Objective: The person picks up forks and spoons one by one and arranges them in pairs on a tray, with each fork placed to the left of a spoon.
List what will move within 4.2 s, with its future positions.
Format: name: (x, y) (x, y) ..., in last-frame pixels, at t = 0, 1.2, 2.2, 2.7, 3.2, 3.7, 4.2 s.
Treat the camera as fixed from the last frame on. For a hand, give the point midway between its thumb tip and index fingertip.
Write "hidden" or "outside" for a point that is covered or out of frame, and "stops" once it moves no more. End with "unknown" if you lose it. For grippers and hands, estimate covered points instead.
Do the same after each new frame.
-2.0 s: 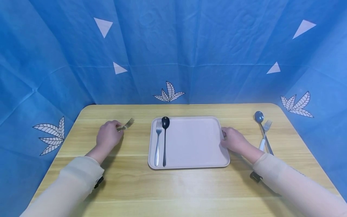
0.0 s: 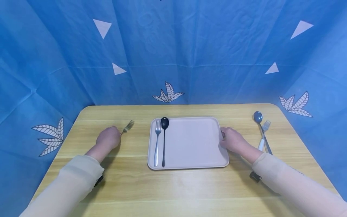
gold fork: (120, 134) (127, 144) (144, 142) (155, 141) (163, 142) (170, 142) (174, 142)
left hand: (114, 137) (124, 137) (142, 135) (153, 135) (162, 135) (168, 137) (171, 137)

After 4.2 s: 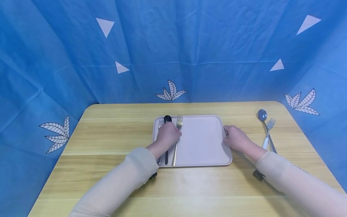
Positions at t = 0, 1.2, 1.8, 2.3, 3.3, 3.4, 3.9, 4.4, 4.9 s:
gold fork: (177, 140) (183, 140) stops
left hand: (174, 135) (179, 134) stops

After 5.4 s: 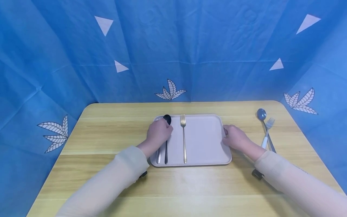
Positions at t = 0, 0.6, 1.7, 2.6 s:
left hand: (166, 130) (147, 129) (148, 139) (148, 140)

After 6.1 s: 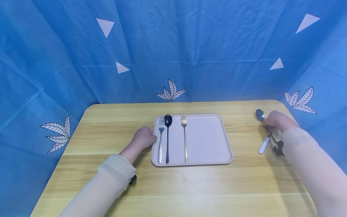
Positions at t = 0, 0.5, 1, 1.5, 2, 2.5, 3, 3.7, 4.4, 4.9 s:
blue spoon: hidden hidden (266, 129) (262, 126) (260, 121) (256, 116) (248, 118) (243, 122) (238, 126) (235, 128)
fork with pale blue handle: (268, 138) (269, 138) (272, 138) (272, 140) (272, 140) (275, 129) stops

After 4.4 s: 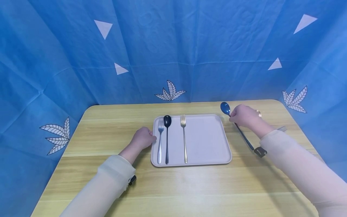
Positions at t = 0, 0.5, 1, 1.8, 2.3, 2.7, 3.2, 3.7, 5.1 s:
blue spoon: (237, 127) (234, 129) (228, 132) (219, 135) (211, 135) (206, 137) (203, 137) (199, 137) (193, 138)
right hand: (233, 120) (228, 123) (224, 125) (215, 128) (208, 129) (202, 131) (199, 131) (195, 131) (189, 128)

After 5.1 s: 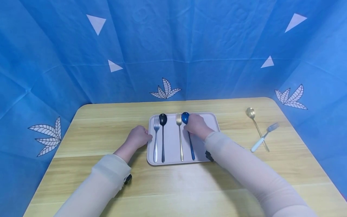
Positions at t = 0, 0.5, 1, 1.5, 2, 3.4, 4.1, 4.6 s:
right hand: (185, 127) (185, 127) (185, 126) (185, 126) (186, 129) (204, 129) (217, 128) (224, 126)

